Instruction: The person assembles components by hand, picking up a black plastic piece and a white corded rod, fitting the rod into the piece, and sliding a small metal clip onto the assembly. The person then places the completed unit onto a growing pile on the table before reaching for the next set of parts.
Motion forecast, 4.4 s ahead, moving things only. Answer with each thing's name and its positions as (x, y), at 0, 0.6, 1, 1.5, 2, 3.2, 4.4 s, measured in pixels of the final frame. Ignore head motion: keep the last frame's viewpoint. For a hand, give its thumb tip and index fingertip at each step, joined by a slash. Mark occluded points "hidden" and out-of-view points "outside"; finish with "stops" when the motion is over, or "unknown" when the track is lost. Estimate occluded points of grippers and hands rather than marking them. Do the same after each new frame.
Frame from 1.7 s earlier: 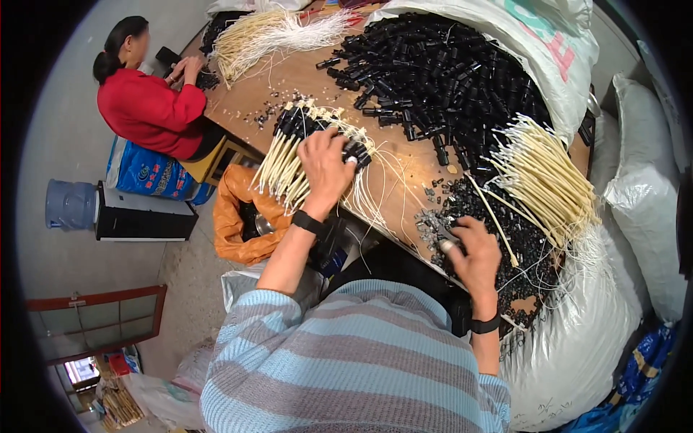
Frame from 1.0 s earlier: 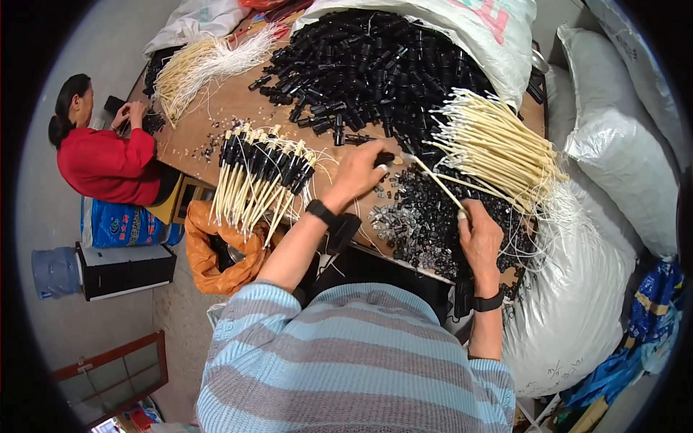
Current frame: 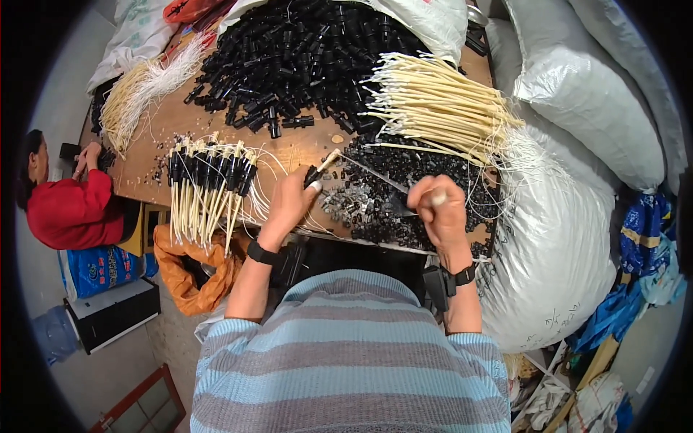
cream rod with white cord: (312, 178) (320, 196) (326, 197) (363, 206) (372, 197) (398, 166) (330, 192)
black plastic tube piece: (311, 176) (337, 191) (343, 192) (319, 235) hidden hidden hidden
black plastic tube piece: (298, 122) (298, 122) (298, 122) (298, 122) (298, 122) (329, 161) (343, 189)
left hand: (320, 186)/(322, 177) (332, 198)/(342, 179) (335, 202)/(348, 183) (321, 244)/(331, 224) (219, 239)/(214, 231) (329, 171)/(340, 156) (332, 195)/(344, 180)
right hand: (400, 195)/(405, 200) (368, 199)/(367, 193) (368, 198)/(368, 191) (406, 169)/(405, 175) (416, 164)/(407, 169) (449, 172)/(442, 173) (378, 197)/(376, 191)

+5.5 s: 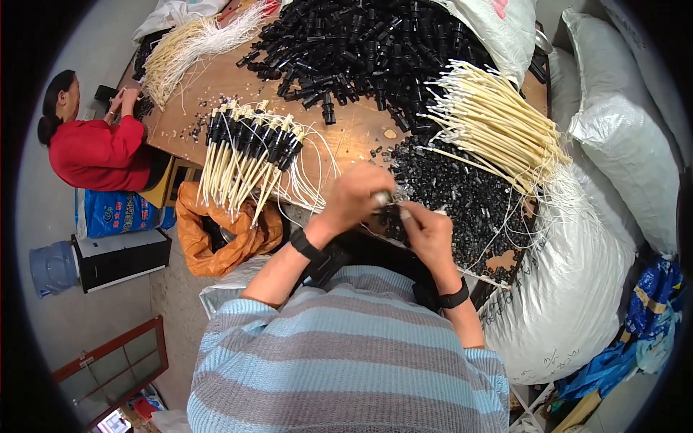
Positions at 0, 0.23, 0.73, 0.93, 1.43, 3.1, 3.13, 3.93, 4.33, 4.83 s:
cream rod with white cord: (379, 202) (386, 210) (392, 205) (393, 200) (396, 200) (373, 198) (369, 197) hidden hidden hidden
cream rod with white cord: hidden (470, 164) (470, 164) (470, 164) (470, 164) (470, 164) (470, 164) (470, 164) (472, 166) (407, 196)
black plastic tube piece: (394, 208) (404, 212) (406, 205) (410, 201) (406, 203) (401, 202) (398, 203) hidden hidden hidden
black plastic tube piece: (328, 109) (328, 109) (328, 109) (328, 109) (328, 109) (328, 109) (328, 109) (345, 112) (354, 132) (382, 179)
left hand: (376, 195)/(383, 191) (333, 169)/(339, 159) (376, 183)/(383, 175) (403, 199)/(411, 190) (402, 199)/(404, 194) (389, 206)/(398, 195) (386, 205)/(394, 194) (336, 118)/(348, 108) (354, 135)/(358, 129) (372, 182)/(388, 172)
right hand: (403, 214)/(399, 204) (415, 209)/(412, 202) (418, 202)/(415, 200) (414, 200)/(414, 196) (409, 203)/(410, 198) (400, 206)/(409, 198) (397, 206)/(407, 199) (478, 181)/(482, 174) (495, 185)/(498, 181) (425, 216)/(425, 199)

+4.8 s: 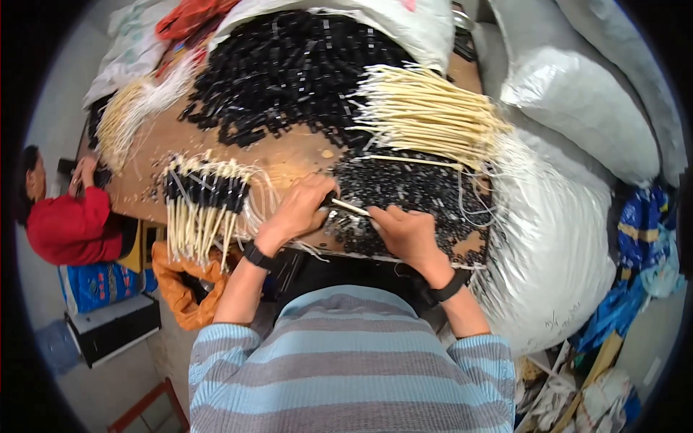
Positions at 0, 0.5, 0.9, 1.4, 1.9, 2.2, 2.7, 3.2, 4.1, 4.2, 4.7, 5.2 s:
cream rod with white cord: (353, 209) (338, 215) (314, 195) (346, 201) (318, 216) (325, 219) (332, 219) (338, 222) (346, 227) (347, 223) (333, 219) (328, 218)
black plastic tube piece: (327, 199) (355, 209) (308, 193) (347, 200) (336, 211) (347, 217) (349, 219) (350, 220) (363, 226) (365, 223) (359, 214) (347, 214)
left hand: (320, 203)/(332, 190) (350, 232)/(379, 211) (314, 196)/(319, 192) (350, 207)/(355, 196) (327, 218)/(341, 201) (334, 221)/(350, 207) (349, 225)/(353, 207) (348, 222)/(349, 215) (311, 178)/(318, 161) (321, 186)/(325, 174) (358, 209)/(364, 192) (353, 215)/(361, 198)
right hand: (378, 223)/(373, 206) (374, 204)/(369, 174) (411, 206)/(402, 201) (365, 228)/(369, 220) (370, 217)/(368, 210) (362, 221)/(361, 214) (363, 221)/(360, 212) (365, 221)/(363, 215) (374, 217)/(374, 216) (375, 212)/(375, 214) (366, 212)/(363, 209) (370, 212)/(369, 211)

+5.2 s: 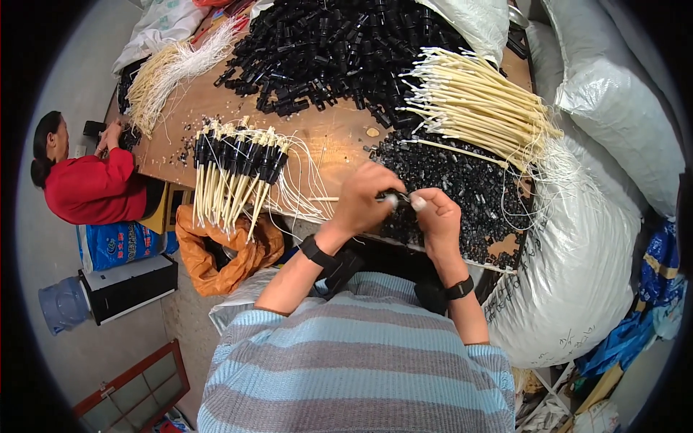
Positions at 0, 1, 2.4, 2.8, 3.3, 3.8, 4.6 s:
cream rod with white cord: (461, 150) (461, 150) (461, 150) (461, 150) (461, 152) (430, 153) (345, 170)
black plastic tube piece: hidden hidden hidden hidden (376, 125) (361, 159) (341, 169)
left hand: (395, 199)/(406, 183) (389, 206)/(399, 184) (383, 203)/(394, 195) (257, 157)/(245, 138) (367, 126)/(378, 113) (361, 171)/(375, 150) (350, 173)/(358, 172)
right hand: (413, 198)/(412, 197) (414, 204)/(414, 193) (398, 207)/(402, 198) (390, 200)/(394, 186) (491, 173)/(493, 165) (463, 180)/(462, 169) (415, 213)/(417, 205)

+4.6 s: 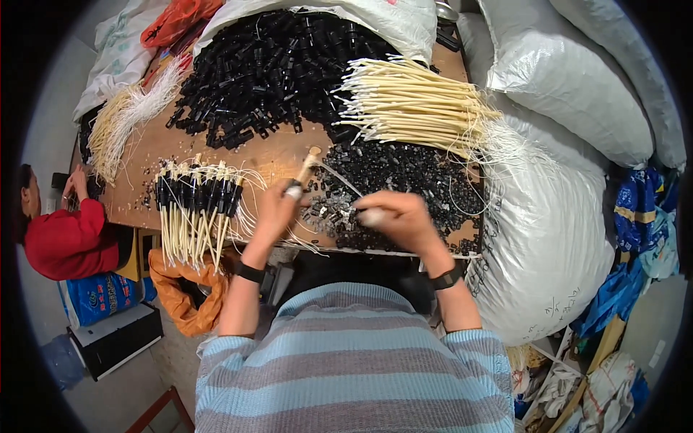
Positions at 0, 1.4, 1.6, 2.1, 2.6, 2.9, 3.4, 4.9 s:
cream rod with white cord: (295, 189) (329, 229) (338, 235) (333, 231) (334, 234) (332, 235) (339, 229) (320, 214)
black plastic tube piece: (293, 189) (347, 227) (351, 230) (351, 229) (352, 232) (350, 232) (357, 222) (350, 206)
left hand: (301, 192)/(309, 190) (330, 223)/(336, 220) (314, 202)/(321, 189) (337, 229)/(343, 219) (336, 229)/(339, 221) (332, 231)/(335, 225) (305, 185)/(313, 164) (336, 213)/(353, 193)
right hand: (366, 218)/(366, 210) (349, 222)/(345, 214) (358, 217)/(355, 212) (358, 215)/(357, 212) (355, 220)/(354, 216) (352, 222)/(350, 217) (362, 213)/(361, 213) (369, 213)/(368, 201)

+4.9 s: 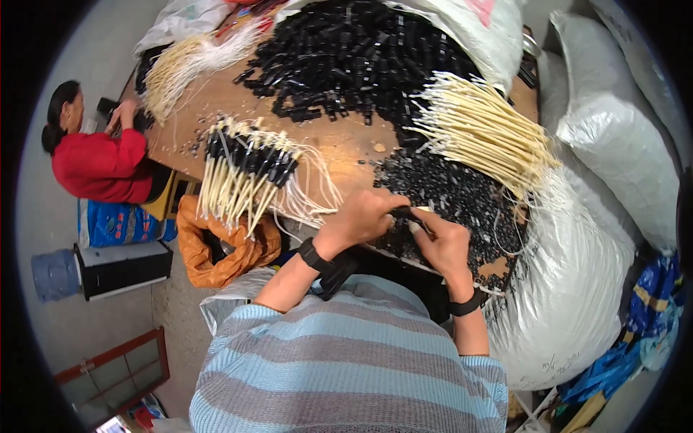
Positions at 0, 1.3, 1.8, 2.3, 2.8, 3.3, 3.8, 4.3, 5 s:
cream rod with white cord: hidden (486, 188) (466, 186) (410, 204) (423, 213) (378, 193) (382, 201) (371, 206) (380, 215)
black plastic tube piece: hidden (392, 138) (372, 149) (374, 178) (393, 202) (380, 192) (389, 198) (388, 207) (393, 219)
left hand: (384, 214)/(405, 200) (386, 143)/(401, 130) (363, 153)/(376, 139) (371, 182)/(389, 167) (383, 206)/(408, 196) (385, 204)/(388, 191) (389, 209)/(396, 195) (376, 212)/(391, 197) (382, 215)/(390, 210)
right hand: (415, 223)/(418, 211) (496, 193)/(503, 184) (481, 195)/(486, 195) (431, 220)/(430, 207) (431, 215)/(441, 189) (390, 220)/(402, 209) (410, 224)/(409, 213) (410, 212)/(410, 207) (399, 221)/(395, 212)

